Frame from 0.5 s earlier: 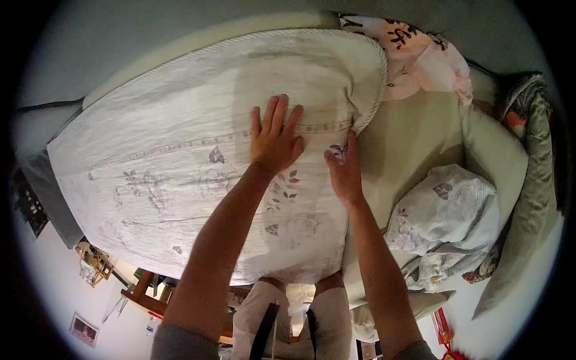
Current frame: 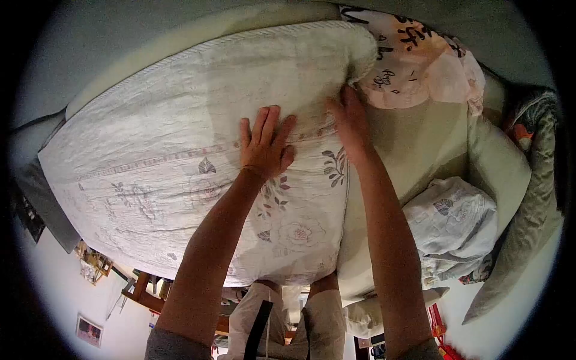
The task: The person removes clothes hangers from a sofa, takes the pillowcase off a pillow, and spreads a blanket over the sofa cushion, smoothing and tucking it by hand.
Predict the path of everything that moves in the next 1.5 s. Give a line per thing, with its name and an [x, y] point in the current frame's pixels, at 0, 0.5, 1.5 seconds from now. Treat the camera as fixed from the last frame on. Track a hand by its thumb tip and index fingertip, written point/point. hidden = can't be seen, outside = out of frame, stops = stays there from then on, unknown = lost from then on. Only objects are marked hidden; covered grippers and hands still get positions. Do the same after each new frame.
right hand: [323, 103]/[342, 85] [318, 86]/[343, 64] [320, 48]/[341, 35]

